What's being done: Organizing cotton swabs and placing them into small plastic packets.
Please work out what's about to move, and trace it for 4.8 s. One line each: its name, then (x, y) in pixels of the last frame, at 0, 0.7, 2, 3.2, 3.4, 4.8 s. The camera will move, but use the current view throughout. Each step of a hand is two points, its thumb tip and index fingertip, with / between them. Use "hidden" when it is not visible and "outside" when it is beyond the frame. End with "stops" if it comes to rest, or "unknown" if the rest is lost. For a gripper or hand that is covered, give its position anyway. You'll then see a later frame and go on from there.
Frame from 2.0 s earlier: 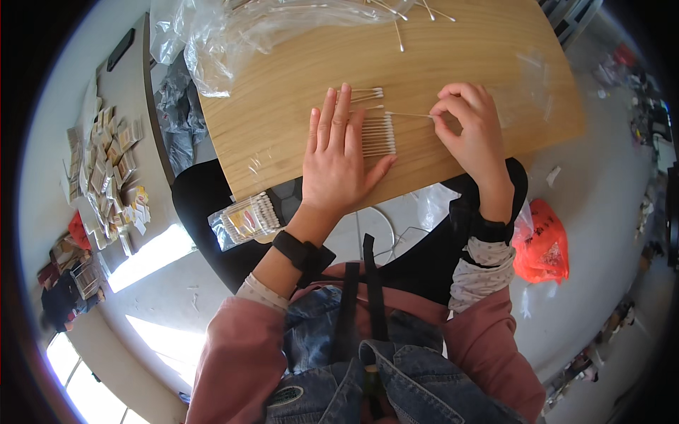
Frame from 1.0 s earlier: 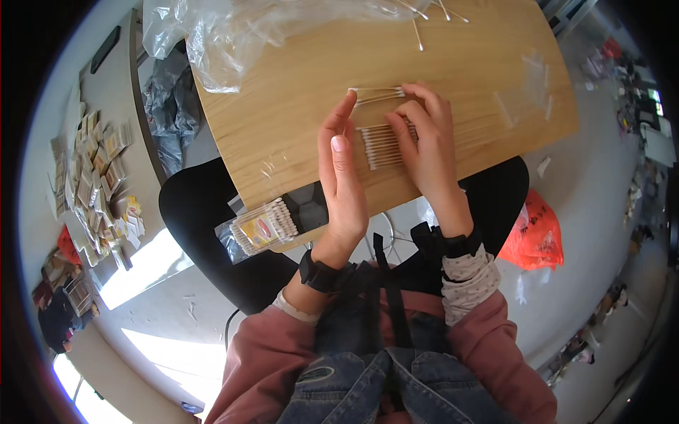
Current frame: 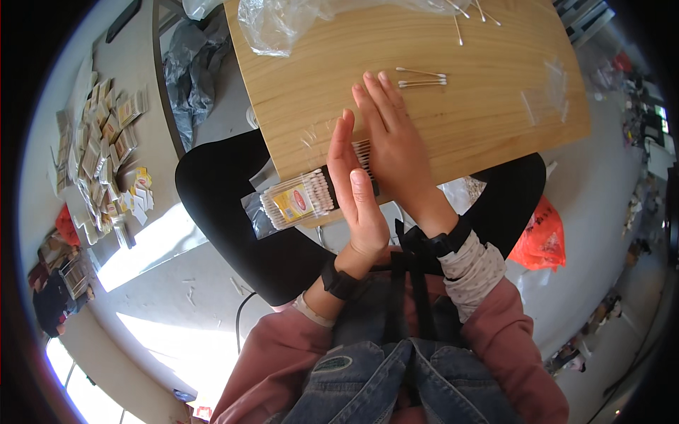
clear cotton swab packet with yellow label: (292, 201) (292, 201) (302, 195) stops
row of wooden cotton swabs: (363, 158) (360, 161) (342, 175) (328, 183) stops
left hand: (355, 171)/(338, 118) (330, 166)/(329, 113) (278, 152)/(284, 172) (279, 150)/(286, 176) (278, 150)/(286, 176) (275, 150)/(284, 169)
right hand: (370, 123)/(362, 84) (367, 119)/(358, 84) (350, 136)/(335, 101) (331, 143)/(315, 111) (330, 144)/(316, 112) (326, 146)/(312, 116)

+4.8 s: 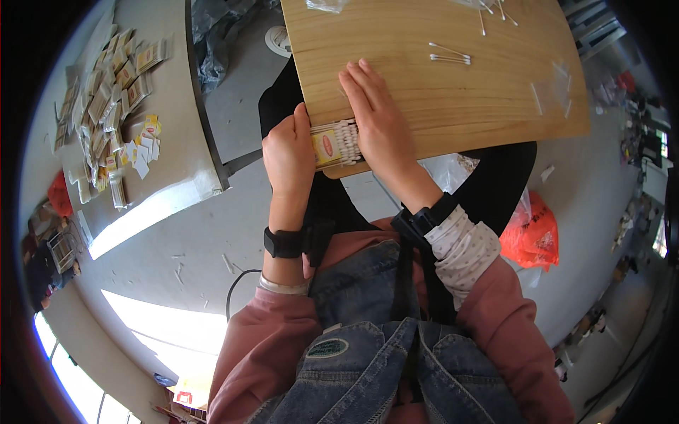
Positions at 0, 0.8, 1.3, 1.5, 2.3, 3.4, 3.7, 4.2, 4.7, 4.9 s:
clear cotton swab packet with yellow label: (330, 144) (331, 144) (333, 146) (335, 145) (324, 148) (260, 185) (414, 122) (444, 112) stops
left hand: (302, 104)/(305, 127) (302, 105)/(304, 132) (308, 119)/(295, 122) (333, 170)/(330, 122) (332, 168)/(328, 123) (268, 178)/(252, 169) (411, 134)/(390, 110) (429, 116)/(425, 101) (430, 117)/(430, 98) (437, 116)/(435, 97)
right hand: (355, 105)/(346, 74) (350, 108)/(338, 75) (388, 97)/(370, 64) (393, 111)/(370, 76) (359, 120)/(337, 81) (354, 175)/(338, 144) (441, 128)/(413, 100) (456, 114)/(433, 90) (466, 106)/(431, 92) (475, 103)/(434, 91)

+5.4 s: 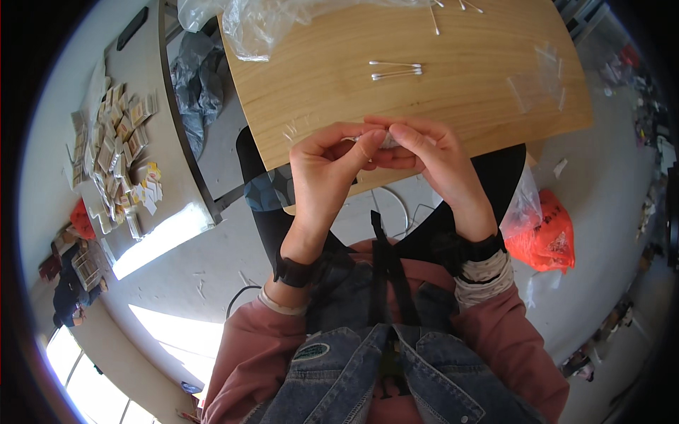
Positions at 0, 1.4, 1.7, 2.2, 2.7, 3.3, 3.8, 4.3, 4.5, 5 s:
left hand: (377, 134)/(376, 129) (380, 129)/(382, 120) (378, 132)/(380, 124) (360, 130)/(377, 129) (368, 135)/(378, 128) (375, 132)/(379, 124) (387, 140)/(386, 128) (395, 142)/(388, 132) (399, 145)/(389, 139) (386, 135)/(389, 130)
right hand: (394, 125)/(369, 122) (394, 119)/(369, 120) (391, 118)/(368, 119) (382, 127)/(366, 123) (381, 132)/(367, 125) (421, 102)/(370, 121) (407, 106)/(367, 125) (414, 101)/(368, 124) (413, 101)/(368, 124) (421, 103)/(375, 126)

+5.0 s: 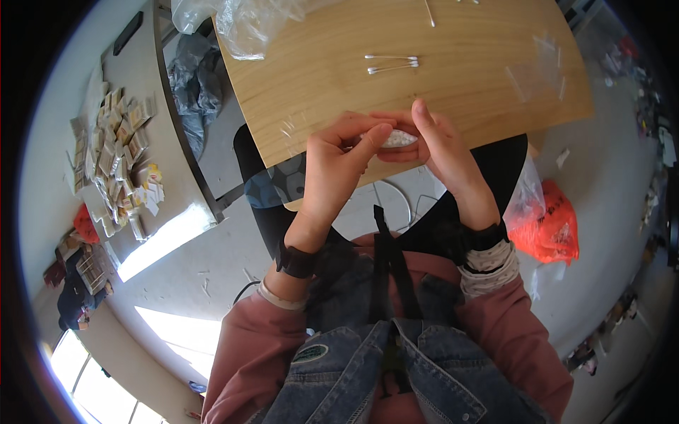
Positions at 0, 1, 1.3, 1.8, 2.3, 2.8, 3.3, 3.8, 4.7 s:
clear cotton swab packet with yellow label: (390, 139) (386, 127) (387, 122) (390, 131) (387, 130) (387, 124) (384, 122) (383, 122) (384, 133)
left hand: (384, 128)/(388, 123) (384, 141)/(387, 115) (385, 135)/(385, 112) (386, 134)/(385, 120) (389, 133)/(390, 120) (380, 124)/(382, 110) (374, 121)/(375, 109) (371, 123)/(377, 115) (372, 131)/(374, 123)
right hand: (418, 94)/(374, 119) (410, 108)/(375, 110) (397, 132)/(388, 104) (405, 126)/(399, 118) (408, 125)/(401, 116) (407, 118)/(398, 111) (405, 118)/(397, 110) (406, 120)/(398, 110) (400, 128)/(393, 125)

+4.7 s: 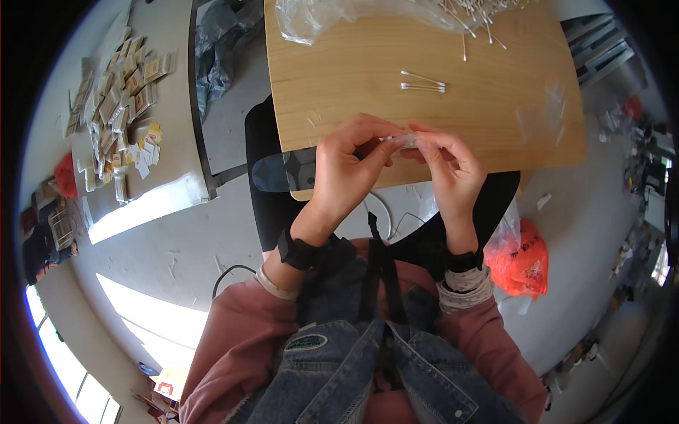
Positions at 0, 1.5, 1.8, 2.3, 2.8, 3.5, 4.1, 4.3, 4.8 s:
clear cotton swab packet with yellow label: (405, 141) (428, 164) (428, 165) (404, 150) (396, 156) (389, 148) (401, 144) stops
left hand: (395, 137)/(399, 130) (395, 199)/(382, 160) (390, 196)/(382, 159) (371, 164)/(372, 135) (386, 160)/(388, 142) (385, 162)/(378, 144) (361, 163)/(365, 145) (366, 165)/(371, 149) (363, 164)/(357, 154)
right hand: (421, 139)/(415, 136) (434, 162)/(414, 146) (432, 163)/(415, 145) (434, 159)/(434, 153) (413, 163)/(411, 157) (401, 170)/(403, 159) (398, 174)/(403, 168) (397, 175)/(402, 170) (390, 178)/(395, 171)

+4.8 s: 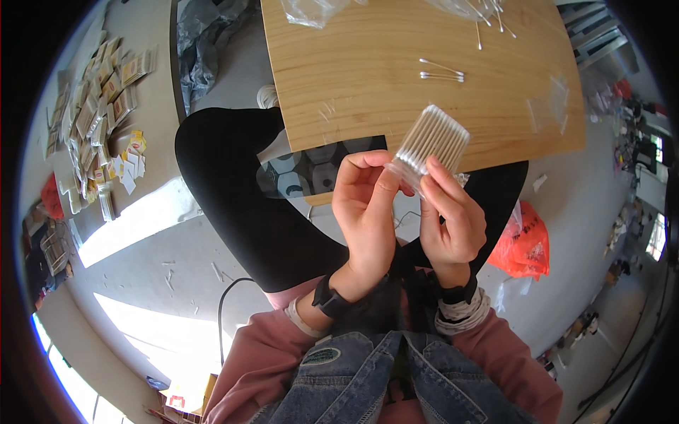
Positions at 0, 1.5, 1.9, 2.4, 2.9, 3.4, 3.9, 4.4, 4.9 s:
clear cotton swab packet with yellow label: (431, 147) (422, 139) (427, 139) (415, 137) (407, 143) (414, 142) (421, 142) (428, 142) (420, 147)
left hand: (392, 167)/(384, 155) (414, 144)/(418, 118) (413, 140)/(416, 130) (402, 139)/(403, 123) (413, 148)/(420, 136) (430, 143)/(424, 137) (440, 145)/(442, 138) (416, 143)/(416, 133) (425, 152)/(426, 138)
right hand: (421, 180)/(428, 173) (442, 144)/(436, 134) (446, 141)/(437, 132) (441, 138)/(432, 132) (433, 142)/(430, 135) (456, 134)/(452, 126) (469, 133)/(464, 125) (447, 147)/(441, 129) (453, 146)/(445, 140)

